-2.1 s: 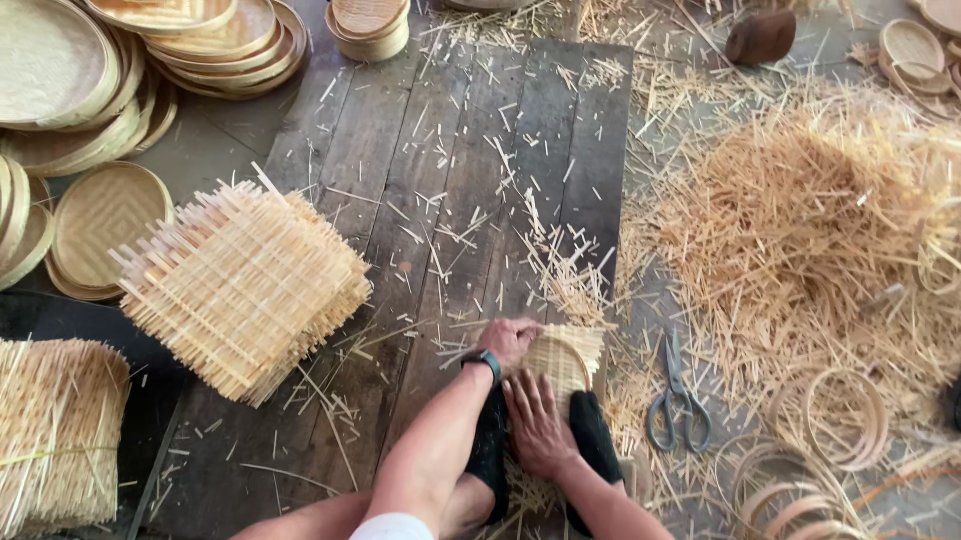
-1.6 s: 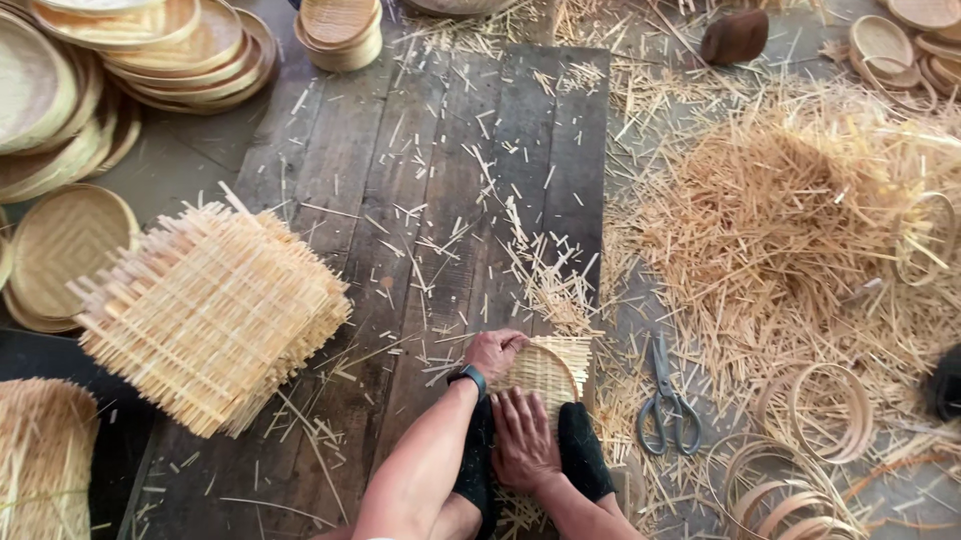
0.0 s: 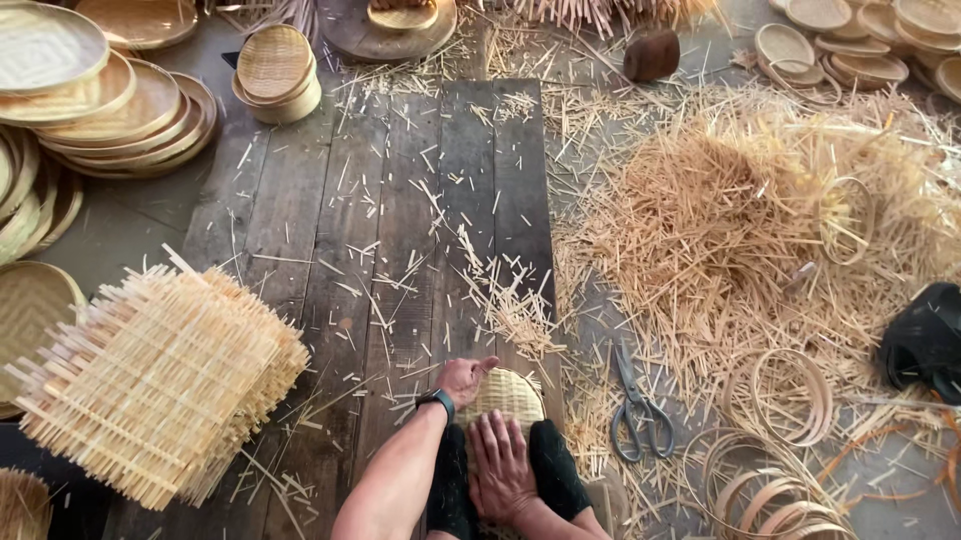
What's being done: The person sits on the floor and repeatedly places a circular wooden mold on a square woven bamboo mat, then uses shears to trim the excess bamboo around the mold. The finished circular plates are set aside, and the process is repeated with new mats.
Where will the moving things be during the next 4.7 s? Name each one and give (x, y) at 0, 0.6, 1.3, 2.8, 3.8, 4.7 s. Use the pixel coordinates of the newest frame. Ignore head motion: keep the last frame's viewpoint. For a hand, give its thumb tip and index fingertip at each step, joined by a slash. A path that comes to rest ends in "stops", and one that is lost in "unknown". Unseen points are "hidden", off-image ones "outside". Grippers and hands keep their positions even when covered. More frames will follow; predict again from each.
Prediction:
round wooden mold: hidden hidden (484, 447) (517, 455) stops
metal shears: (634, 403) (634, 403) (620, 408) (592, 450) (586, 436) (588, 438)
woven bamboo mat: (502, 411) (532, 362) (491, 451) (519, 454) stops
bamboo hoop: (499, 415) (527, 370) (484, 447) (517, 455) stops
left hand: (494, 356)/(484, 376) (525, 384)/(507, 357) (524, 457)/(492, 400) (553, 474)/(530, 415) (553, 479)/(537, 412) (536, 499)/(549, 435)
right hand: (469, 470)/(476, 415) (601, 374)/(597, 363) (616, 444)/(632, 418) (613, 465)/(624, 451) (606, 448)/(623, 435) (606, 441)/(619, 435)

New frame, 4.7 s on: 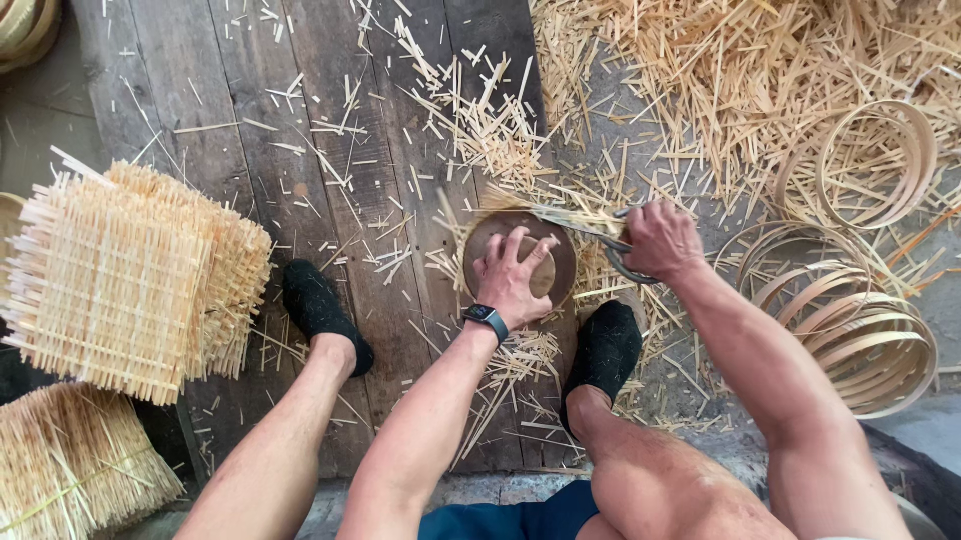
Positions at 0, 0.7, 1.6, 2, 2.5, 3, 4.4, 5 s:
round wooden mold: (520, 266) (519, 268) (519, 273) (519, 274) (517, 278) (511, 287) (529, 286) (523, 284)
metal shears: (604, 233) (588, 231) (582, 235) (582, 233) (585, 229) (587, 239) (678, 187) (678, 187)
bamboo hoop: (520, 266) (510, 277) (517, 276) (520, 271) (516, 274) (509, 282) (532, 279) (519, 284)
left hand: (542, 305)/(552, 242) (549, 308)/(551, 253) (542, 303)/(542, 243) (529, 315)/(550, 256) (515, 326)/(552, 271) (497, 336)/(548, 296) (512, 217)/(506, 221) (473, 298)/(468, 299)
right hand: (624, 233)/(642, 223) (601, 258)/(630, 224) (597, 256)/(625, 224) (599, 249)/(631, 220) (610, 246)/(629, 222) (609, 249)/(632, 220) (570, 257)/(571, 250) (573, 304)/(576, 304)

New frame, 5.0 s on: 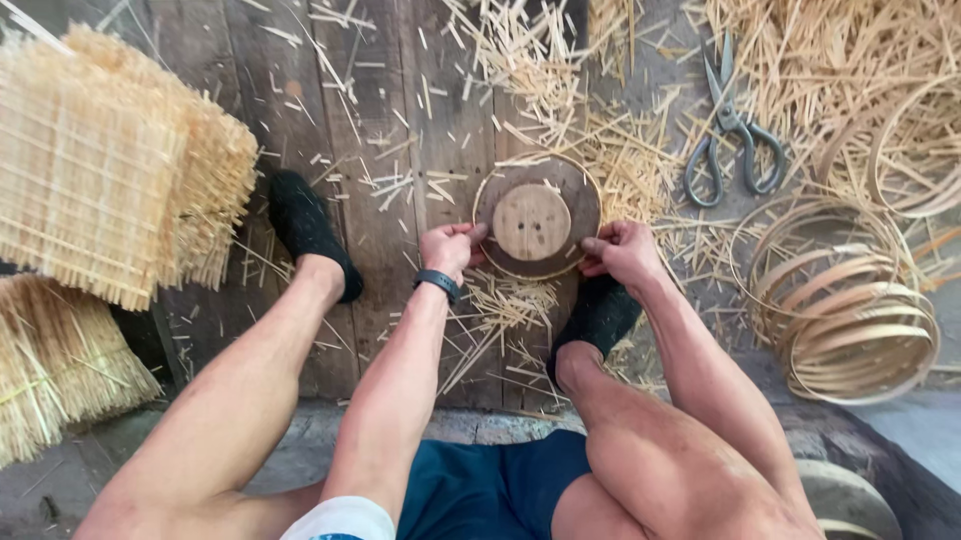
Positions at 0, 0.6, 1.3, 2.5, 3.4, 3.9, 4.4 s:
round wooden mold: (535, 219) (540, 212) (552, 244) (529, 225) (507, 209) (507, 209) hidden
woven bamboo mat: hidden hidden (526, 224) outside stops
bamboo hoop: (536, 216) (540, 211) (533, 228) outside stops
woven bamboo mat: (78, 172) (78, 172) (78, 172) (78, 172) (96, 230) (80, 222) (511, 218)
left hand: (481, 229)/(476, 230) (502, 248)/(503, 246) (500, 200)/(508, 185) (485, 207)/(477, 189) (175, 277)/(102, 264) (44, 254)/(50, 250) (503, 287)/(508, 271)
right hand: (587, 245)/(589, 244) (582, 238)/(593, 233) (544, 260)/(562, 226) (570, 228)/(561, 231) (583, 231)/(570, 237) (579, 238)/(568, 239) (595, 219)/(579, 211)

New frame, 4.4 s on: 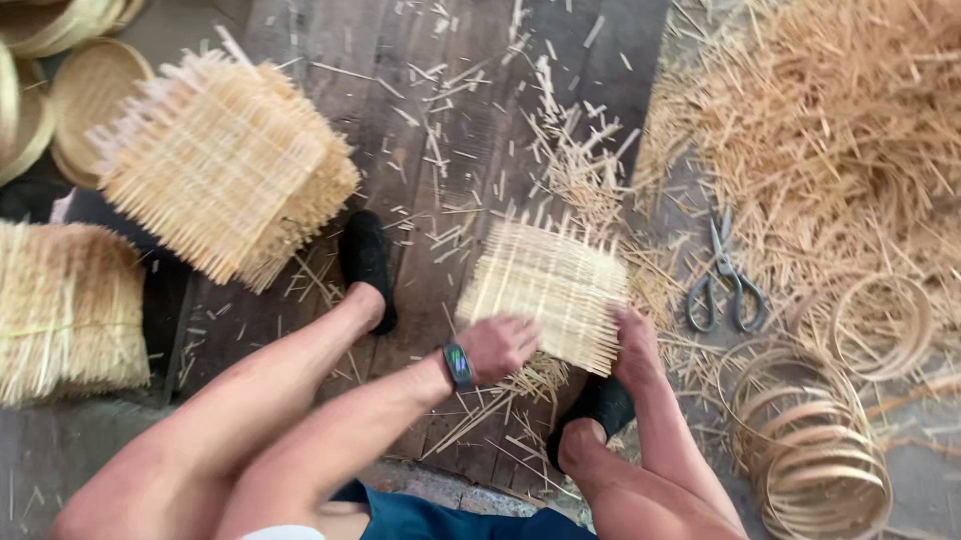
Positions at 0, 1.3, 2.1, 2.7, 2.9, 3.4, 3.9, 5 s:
woven bamboo mat: (544, 291) (559, 273) stops
bamboo hoop: (881, 326) (956, 332) outside (659, 329) (609, 308) (518, 345) (527, 393) (543, 250)
left hand: (531, 343)/(538, 329) (460, 221)/(445, 207) (537, 240)/(526, 222) (554, 201)/(565, 239) (502, 203)/(527, 235) (528, 205)/(549, 230) (497, 185)/(528, 260) (496, 184)/(504, 204)
right hand: (611, 309)/(597, 302) (841, 353)/(843, 358) (872, 407)/(861, 391) (718, 218)/(680, 242) (709, 173)/(680, 213) (600, 242)/(618, 212) (539, 263)/(533, 251) (627, 248)/(628, 241)

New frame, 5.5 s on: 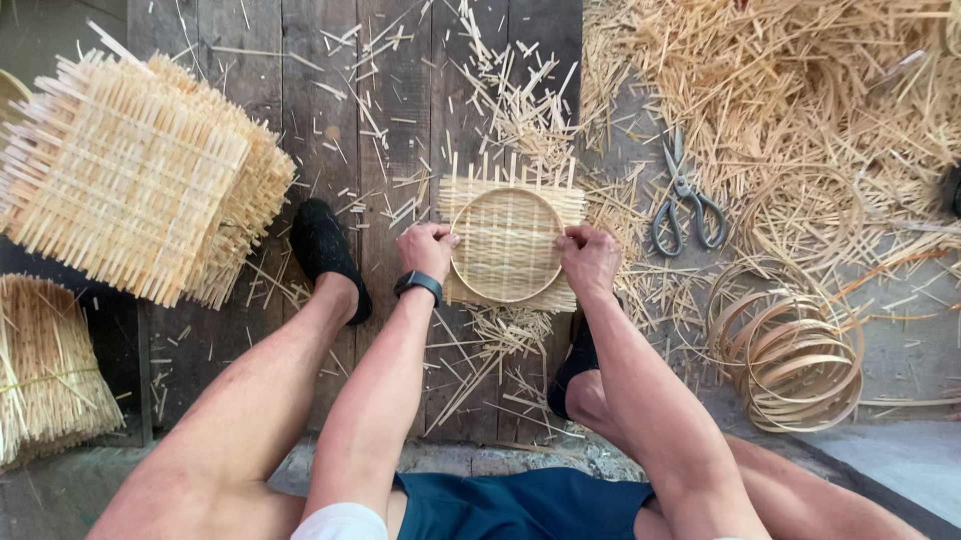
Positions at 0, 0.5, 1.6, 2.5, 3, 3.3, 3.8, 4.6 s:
woven bamboo mat: (510, 241) (510, 241) (523, 218) (533, 229) (549, 219) (526, 237) (522, 255) (509, 225)
bamboo hoop: (508, 245) (511, 237) (518, 232) (519, 244) (532, 231) (519, 240) (517, 256) (506, 224)
left hand: (456, 237)/(448, 231) (462, 231)/(452, 224) (506, 186)/(509, 171) (512, 192)/(513, 186) (522, 180)/(519, 177) (513, 171)/(511, 173) (502, 184)/(496, 164) (458, 199)/(447, 218)
right hand: (562, 242)/(567, 236) (566, 232)/(572, 226) (478, 296)/(480, 227) (483, 301)/(485, 246) (501, 265)/(502, 231) (534, 175)/(537, 177) (513, 172)/(514, 166) (584, 166)/(587, 158)

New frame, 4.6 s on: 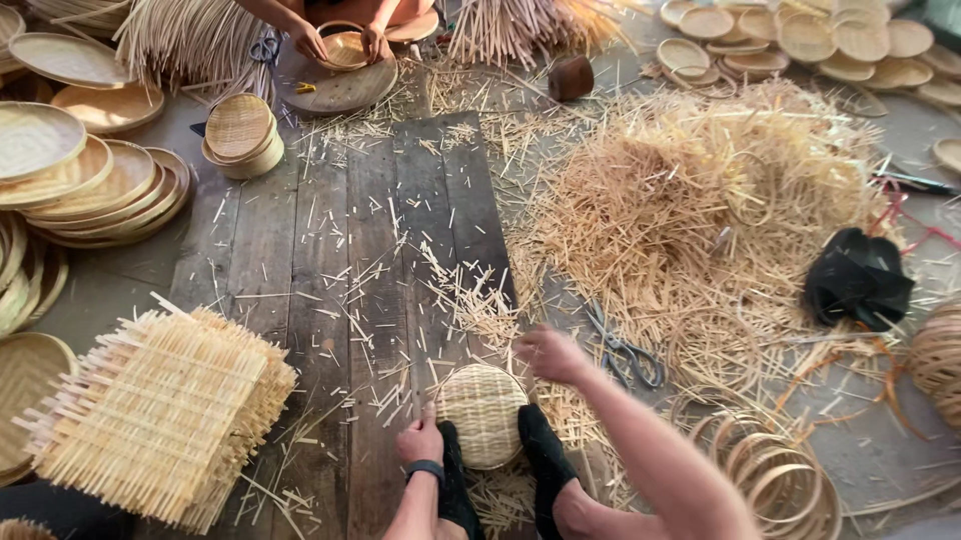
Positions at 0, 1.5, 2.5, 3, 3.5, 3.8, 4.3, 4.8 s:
round wooden mold: hidden (494, 443) (513, 440) (507, 445) (502, 436) (500, 444) (488, 443) (490, 425)
metal shears: (617, 347) (618, 397) (573, 420) (572, 422) (575, 418) (564, 421) (561, 420) (561, 406)
woven bamboo mat: (480, 415) (495, 446) (513, 440) (507, 445) (501, 438) (499, 446) (488, 441) hidden
bamboo hoop: (480, 415) (494, 443) (513, 440) (507, 445) (502, 436) (500, 444) (488, 443) (490, 425)
left hand: (434, 402)/(428, 422) (519, 466)/(503, 415) (541, 459)/(511, 407) (530, 472)/(517, 413) (529, 460)/(506, 409) (522, 478)/(514, 419) (521, 467)/(495, 412) (516, 457)/(505, 402)
right hand: (517, 353)/(521, 347) (619, 435)/(629, 425) (588, 436)/(608, 426) (592, 433)/(602, 421) (591, 428)/(604, 425) (585, 432)/(594, 421) (581, 428)/(592, 419) (582, 425)/(585, 414)

